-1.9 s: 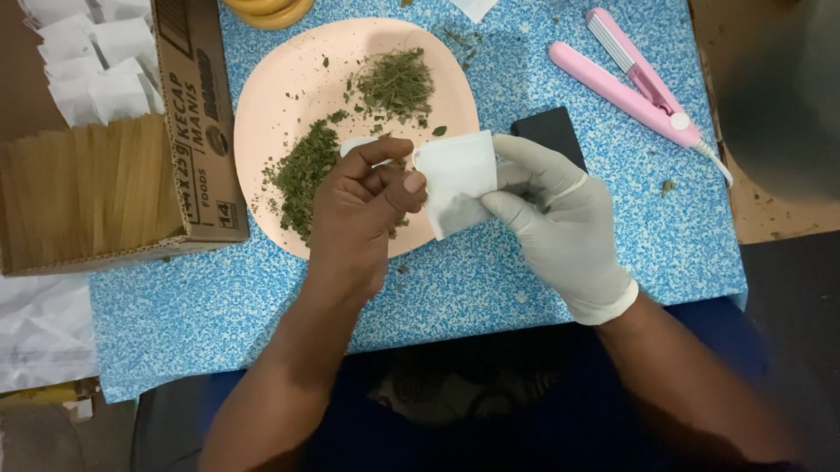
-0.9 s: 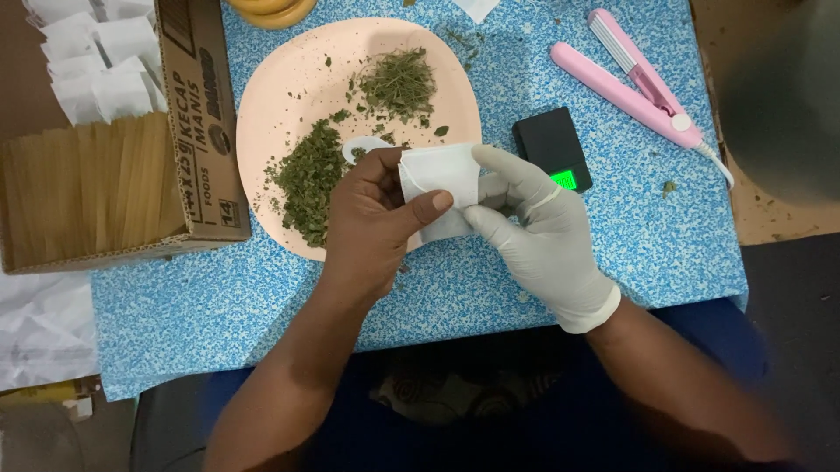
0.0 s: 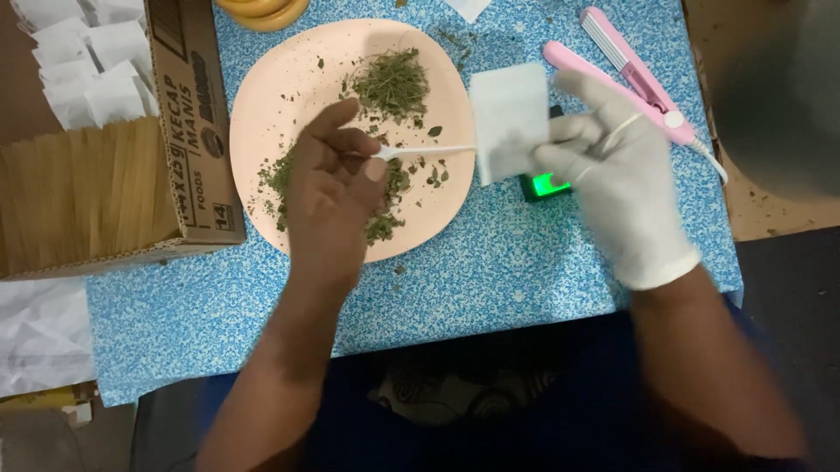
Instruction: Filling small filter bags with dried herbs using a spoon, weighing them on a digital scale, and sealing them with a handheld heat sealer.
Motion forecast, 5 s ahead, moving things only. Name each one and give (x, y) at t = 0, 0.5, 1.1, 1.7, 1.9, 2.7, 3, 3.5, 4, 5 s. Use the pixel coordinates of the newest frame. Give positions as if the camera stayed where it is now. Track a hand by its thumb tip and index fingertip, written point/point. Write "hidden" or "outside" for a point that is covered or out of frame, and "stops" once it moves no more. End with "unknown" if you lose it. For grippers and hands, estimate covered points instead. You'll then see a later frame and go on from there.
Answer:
white filter bag with herbs: (511, 122) (542, 123) (543, 126) (543, 126) (543, 126) (543, 126) (543, 126) (538, 126) (513, 113) (424, 178)
left hand: (380, 166)/(356, 109) (367, 160)/(338, 106) (361, 159)/(334, 106) (364, 159)/(336, 106) (365, 161)/(337, 108) (367, 161)/(338, 107) (366, 161)/(339, 109) (368, 160)/(341, 108) (410, 180)/(408, 145) (411, 180)/(420, 165)
right hand: (530, 155)/(543, 70) (575, 140)/(559, 49) (623, 99)/(623, 65) (625, 98)/(629, 62) (623, 97)/(629, 61) (622, 98)/(628, 61) (618, 99)/(622, 62) (562, 99)/(556, 52) (527, 124)/(542, 60) (464, 200)/(467, 135)

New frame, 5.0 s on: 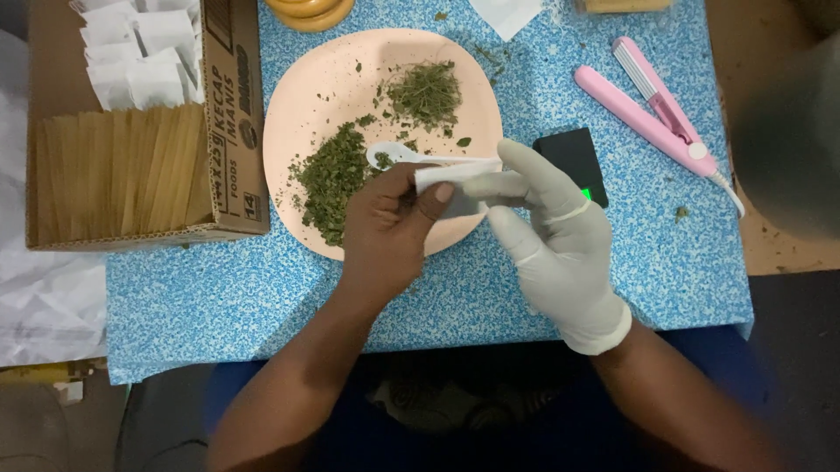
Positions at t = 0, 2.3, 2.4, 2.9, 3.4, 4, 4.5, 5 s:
white filter bag with herbs: (458, 186) (398, 159) (393, 163) (379, 158) (413, 188) (424, 205) (429, 205) (434, 197)
pink handheld heat sealer: (652, 118) (652, 118) (652, 118) (630, 101) (468, 172) (462, 179) stops
left hand: (446, 187)/(453, 173) (386, 151)/(380, 171) (379, 154)/(381, 147) (359, 144)/(367, 148) (398, 169)/(409, 154) (414, 173)/(419, 165) (420, 178)/(420, 165) (422, 186)/(416, 151)
right hand: (497, 210)/(508, 148) (655, 129)/(681, 61) (633, 106)/(664, 63) (625, 127)/(641, 99) (482, 203)/(480, 131) (477, 202)/(471, 147) (479, 196)/(473, 152) (478, 189)/(470, 157)

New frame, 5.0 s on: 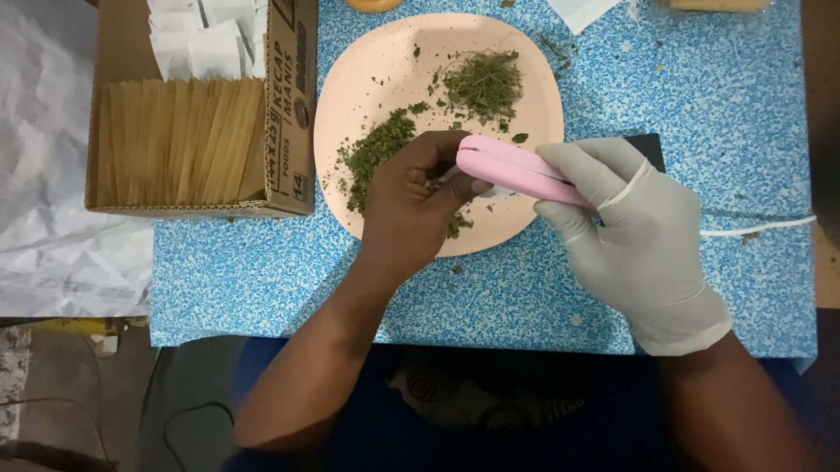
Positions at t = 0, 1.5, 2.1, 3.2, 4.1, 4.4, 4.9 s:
left hand: (482, 179)/(478, 142) (493, 187)/(487, 146) (482, 193)/(488, 171) (488, 194)/(487, 180) stops

